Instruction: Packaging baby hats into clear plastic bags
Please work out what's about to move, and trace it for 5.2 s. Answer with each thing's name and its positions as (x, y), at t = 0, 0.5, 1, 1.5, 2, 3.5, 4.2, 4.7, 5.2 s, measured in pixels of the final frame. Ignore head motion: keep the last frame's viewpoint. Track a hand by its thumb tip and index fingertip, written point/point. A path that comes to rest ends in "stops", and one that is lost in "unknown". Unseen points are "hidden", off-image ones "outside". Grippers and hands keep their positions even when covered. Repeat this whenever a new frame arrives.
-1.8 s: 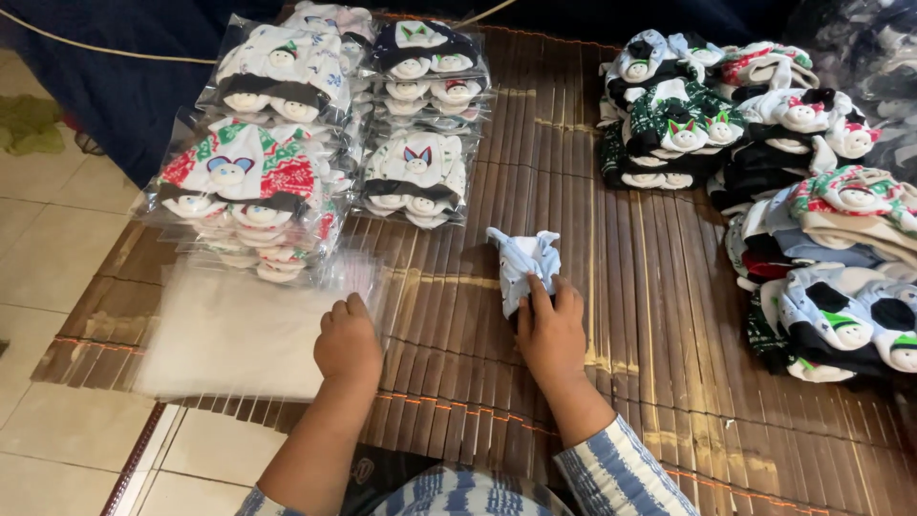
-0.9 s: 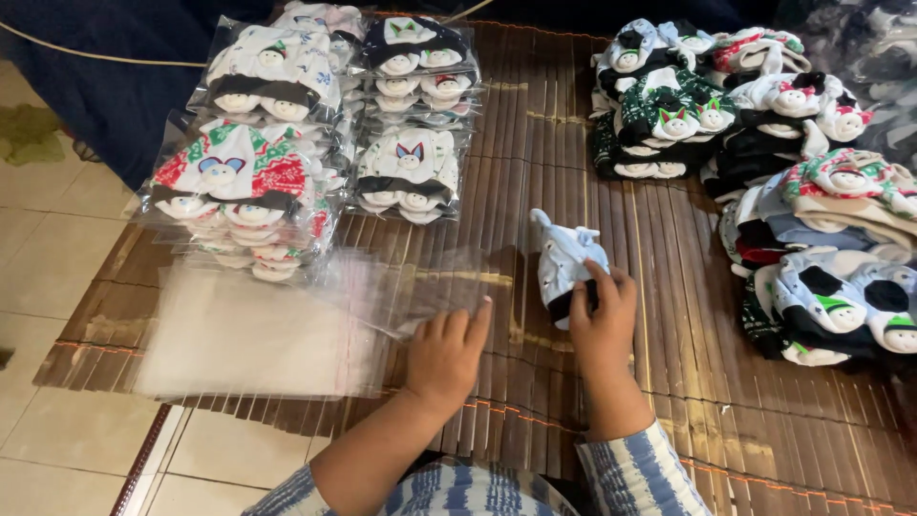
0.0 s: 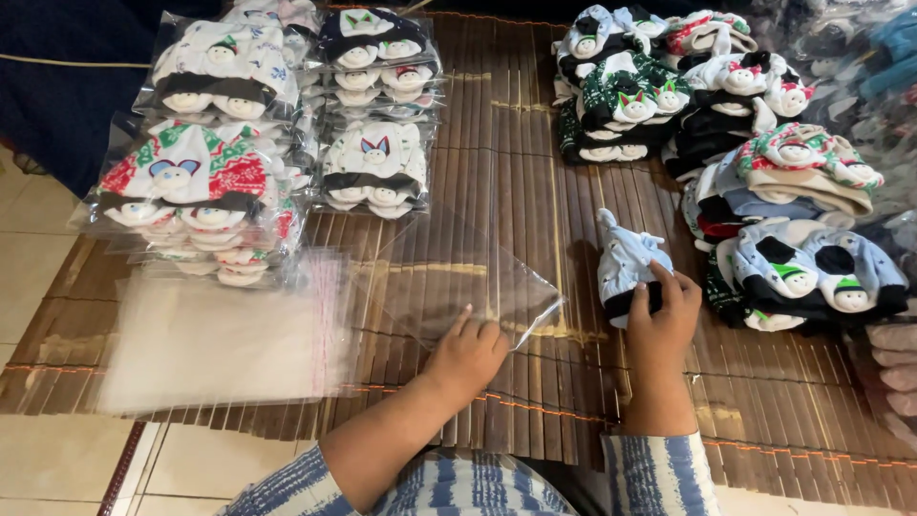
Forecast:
light blue baby hat set with mouse face: (632, 269) (632, 273) (594, 316) (551, 348) (573, 320) (534, 281) (508, 249) (507, 240) (494, 229)
clear plastic bag: (466, 284) (512, 260) (507, 240) (513, 243) (516, 244) (522, 268) (510, 257) (511, 254) (506, 248)
left hand: (505, 341)/(499, 334) (504, 326)/(506, 324) (487, 297)/(486, 285) (484, 286)/(485, 279) (497, 299)/(508, 282) (537, 335)/(551, 314) (529, 333)/(545, 318) stops
right hand: (641, 287)/(653, 264) (645, 294)/(657, 269) (626, 347)/(627, 317) (587, 364)/(576, 338) (596, 336)/(598, 310) (532, 355)/(534, 318) (514, 299)/(510, 257) (515, 328)/(500, 277) (486, 286)/(480, 251)

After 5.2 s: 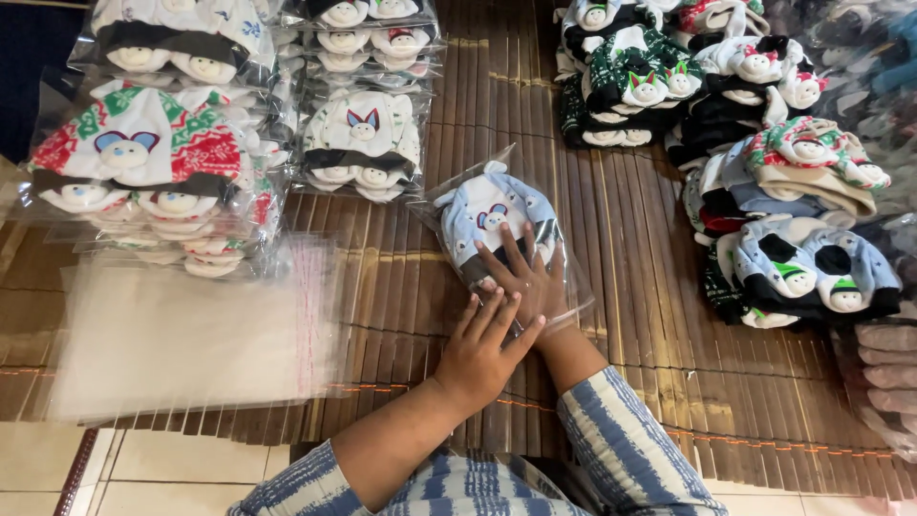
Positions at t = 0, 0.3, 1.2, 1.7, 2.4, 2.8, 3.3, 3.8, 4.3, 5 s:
light blue baby hat set with mouse face: (496, 224) (502, 226) (490, 223) (500, 249) (506, 250) (525, 237) (508, 208) (508, 246) stops
clear plastic bag: (507, 244) (510, 247) (501, 243) (497, 270) (506, 274) (531, 251) (515, 242) (508, 276) (504, 283) (504, 283)
left hand: (526, 338)/(546, 315) (492, 318)/(489, 281) (451, 278)/(431, 254) (437, 258)/(422, 239) (439, 279)/(426, 255) (444, 218)/(435, 192) (438, 241)/(432, 213) (449, 253)/(448, 223) (503, 247)/(501, 205) (502, 250)/(499, 211)
right hand: (482, 281)/(477, 243) (545, 345)/(536, 305) (565, 254)/(565, 254) (578, 270)/(577, 273) (566, 300)/(574, 267) (624, 241)/(625, 218) (584, 255)/(587, 238) (571, 268)/(574, 252) (512, 245)/(515, 208) (509, 245)/(513, 213)

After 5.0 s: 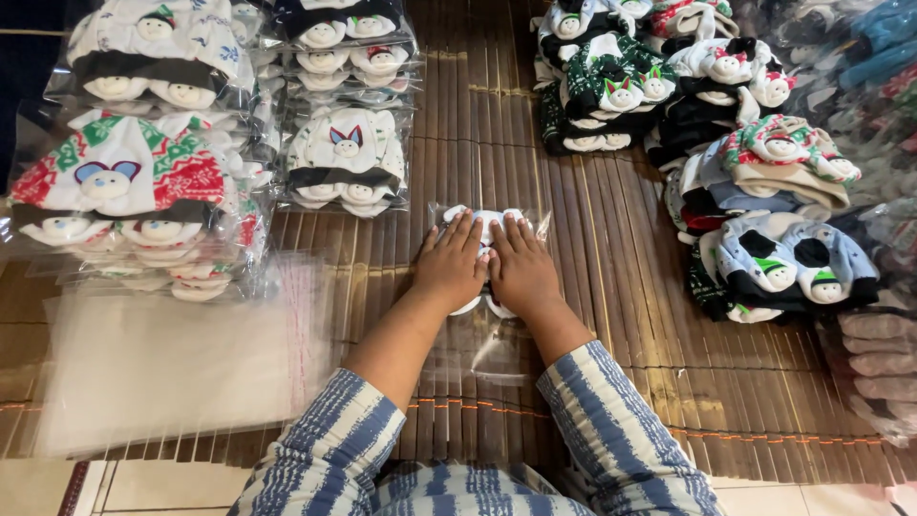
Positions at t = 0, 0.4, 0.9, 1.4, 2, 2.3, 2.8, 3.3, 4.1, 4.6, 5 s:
clear plastic bag: (486, 290) (486, 290) (486, 290) (486, 290) (486, 290) (486, 290) (489, 298) (490, 296) (489, 283) (495, 259) (491, 265)
left hand: (485, 260)/(479, 221) (486, 262)/(479, 221) (482, 267)/(475, 228) (488, 269)/(483, 233) (478, 271)/(473, 230) (422, 290)/(408, 264) (419, 317)/(406, 297) (418, 307)/(409, 299) (411, 301)/(404, 275) (425, 296)/(428, 272) (412, 329)/(429, 303)
right hand: (492, 255)/(494, 222) (491, 255)/(493, 224) (488, 262)/(491, 229) (492, 266)/(493, 230) (496, 266)/(503, 231) (554, 289)/(567, 275) (553, 324)/(555, 321) (556, 328)/(554, 325) (561, 312)/(560, 307) (564, 303)/(565, 293) (556, 328)/(556, 317)

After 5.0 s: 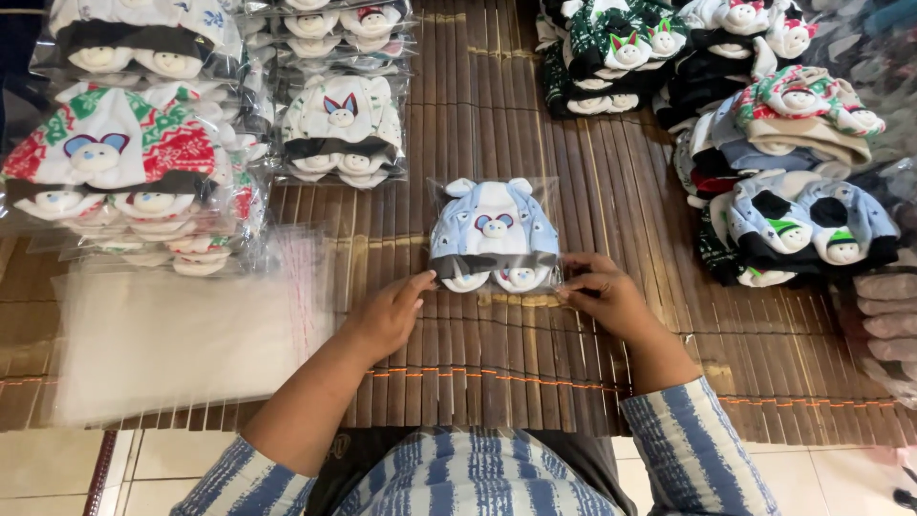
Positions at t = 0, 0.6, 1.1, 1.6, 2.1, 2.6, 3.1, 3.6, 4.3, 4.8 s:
left hand: (416, 300)/(432, 274) (419, 297)/(423, 274) (411, 292)/(417, 251) (488, 214)/(481, 191) (501, 220)/(487, 182) (494, 218)/(483, 187) stops
right hand: (562, 299)/(561, 287) (563, 301)/(565, 299) (564, 279)/(567, 272) (496, 219)/(504, 185) (496, 227)/(503, 190) (494, 228)/(497, 193) stops

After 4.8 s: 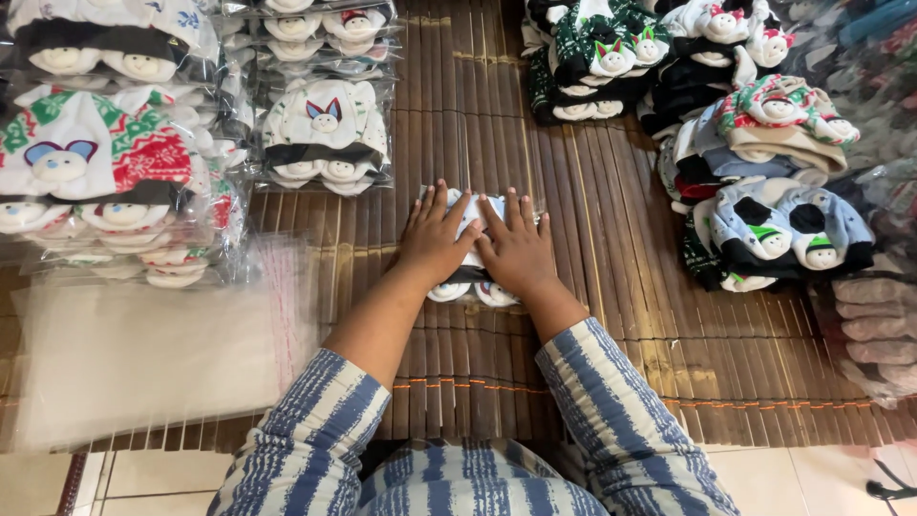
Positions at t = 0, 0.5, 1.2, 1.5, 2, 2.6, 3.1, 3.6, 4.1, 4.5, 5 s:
light blue baby hat set with mouse face: (477, 242) (471, 249) (472, 249) (466, 256) (468, 257) (443, 214) (351, 127) (338, 125) (328, 111) stops
clear plastic bag: (477, 244) (471, 251) (476, 250) (471, 257) (471, 258) (446, 215) (353, 129) (338, 126) (329, 112) stops
left hand: (476, 223)/(465, 190) (425, 198)/(435, 177) (460, 251)/(444, 208) (390, 250)/(371, 230) (404, 259)/(392, 254) (403, 228)/(364, 163) (311, 129)/(273, 81) (288, 109)/(285, 91) (389, 160)/(345, 111) (385, 164)/(347, 108) (357, 166)/(360, 119)
right hand: (478, 235)/(483, 197) (492, 234)/(506, 199) (463, 278)/(475, 228) (450, 330)/(444, 259) (451, 324)/(447, 263) (495, 306)/(493, 260) (492, 294)/(492, 259) (487, 295)/(488, 261) (487, 299)/(486, 269) stops

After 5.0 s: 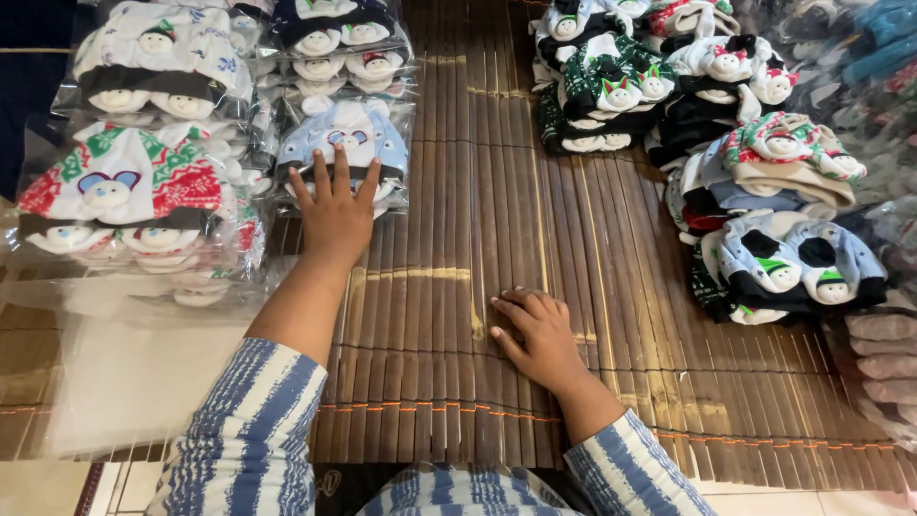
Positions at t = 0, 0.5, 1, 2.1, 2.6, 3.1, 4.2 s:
light blue baby hat with green-capped face: (801, 267) (801, 267) (801, 267) (773, 262) (769, 258) (666, 224) (472, 273)
light blue baby bootie with black cuff: (764, 257) (764, 257) (764, 257) (764, 257) (749, 254) (634, 241) (445, 281)
light blue baby bootie with black cuff: (824, 265) (824, 265) (824, 265) (823, 248) (809, 244) (691, 212) (500, 279)
left hand: (371, 201)/(375, 160) (382, 207)/(371, 153) (408, 237)/(393, 182) (515, 349)/(515, 301) (514, 347)/(512, 302) (512, 339)/(513, 291) (445, 293)/(425, 266)
right hand: (492, 331)/(491, 303) (490, 330)/(490, 304) (570, 291)/(573, 262) (819, 256)/(863, 260) (768, 260)/(835, 245) (658, 242)/(722, 206) (500, 297)/(522, 266)

